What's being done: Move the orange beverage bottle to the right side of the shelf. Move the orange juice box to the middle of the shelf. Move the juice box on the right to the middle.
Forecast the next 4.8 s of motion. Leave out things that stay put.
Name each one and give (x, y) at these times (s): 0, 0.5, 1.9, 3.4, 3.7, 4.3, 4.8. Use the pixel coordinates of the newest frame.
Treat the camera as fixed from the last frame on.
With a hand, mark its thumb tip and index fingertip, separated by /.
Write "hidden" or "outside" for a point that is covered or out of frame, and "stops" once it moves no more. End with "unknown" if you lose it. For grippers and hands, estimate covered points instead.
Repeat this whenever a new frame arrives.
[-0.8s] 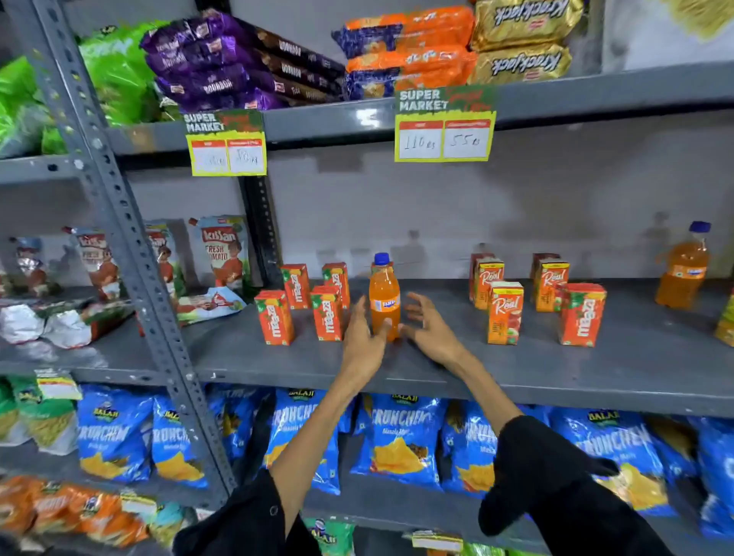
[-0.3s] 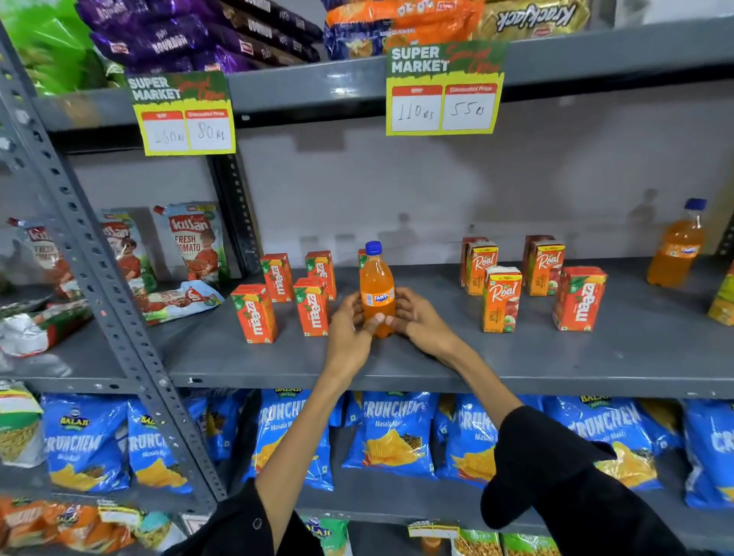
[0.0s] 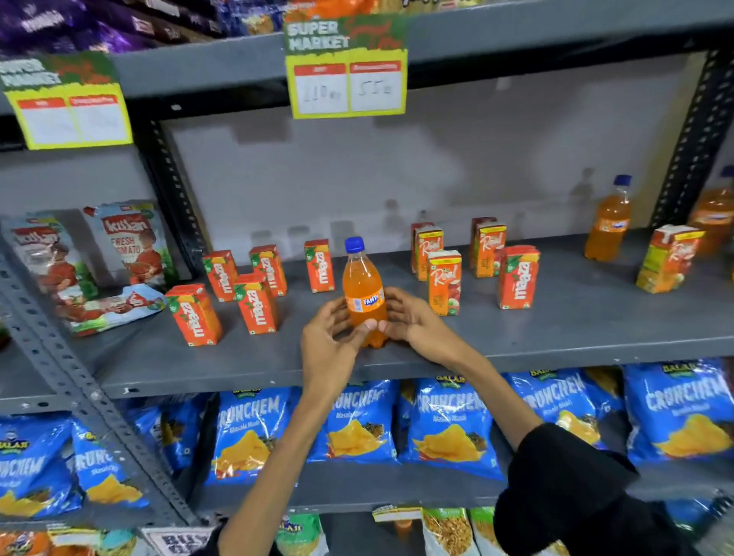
orange Fanta bottle: (364, 293) (598, 273) (732, 246) stops
orange Maaza juice box: (518, 276) (518, 276) (518, 276) (340, 313) (317, 303) (316, 296) (316, 296)
left hand: (374, 323)/(356, 298) (617, 308)/(592, 279) (622, 282)/(622, 275) (330, 333)/(325, 308) (311, 319)/(305, 296) (316, 329)/(305, 308) (562, 307)/(565, 294)
right hand: (375, 327)/(371, 298) (625, 310)/(602, 279) (651, 287)/(648, 264) (347, 331)/(347, 307) (322, 318)/(326, 296) (356, 325)/(357, 297) (633, 290)/(633, 281)

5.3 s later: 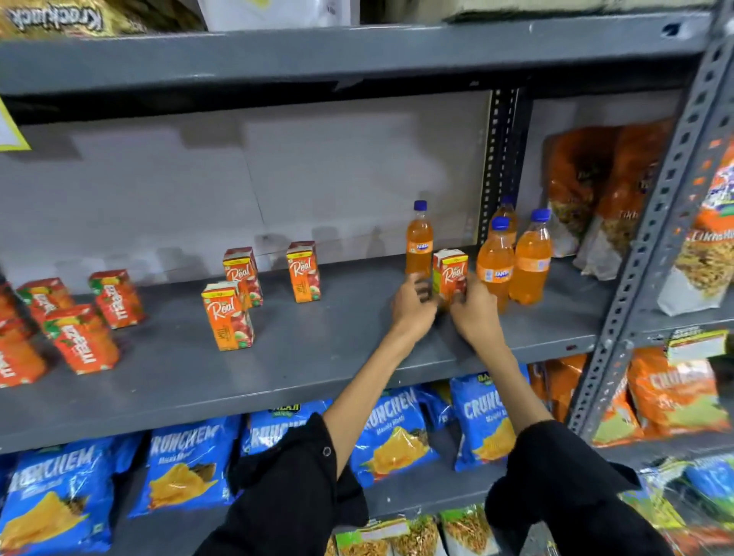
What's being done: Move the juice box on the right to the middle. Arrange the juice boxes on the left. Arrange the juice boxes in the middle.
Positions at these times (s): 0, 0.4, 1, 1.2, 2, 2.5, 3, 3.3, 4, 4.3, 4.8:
orange Maaza juice box: (83, 338) (83, 338) (83, 338) (83, 338) (83, 338) (84, 335) (79, 342) (73, 341) stops
orange Real juice box: (450, 276) (434, 284) (306, 304) stops
orange Maaza juice box: (14, 353) (14, 353) (14, 353) (14, 353) (14, 353) (8, 349) outside stops
left hand: (443, 300)/(428, 277) (423, 301)/(412, 277) (299, 325)/(289, 298) (302, 328)/(292, 301) (15, 373)/(16, 359) (17, 375)/outside (6, 377)/outside (5, 375)/outside (0, 409)/outside (195, 365)/(163, 343) (246, 342)/(209, 331)
right hand: (458, 297)/(456, 286) (442, 297)/(436, 286) (318, 319)/(315, 296) (320, 324)/(320, 298) (104, 367)/(118, 344) (39, 372)/(120, 337) (51, 380)/(103, 348) (43, 378)/(102, 347) (93, 380)/(142, 352) (275, 347)/(317, 333) (287, 335)/(328, 320)

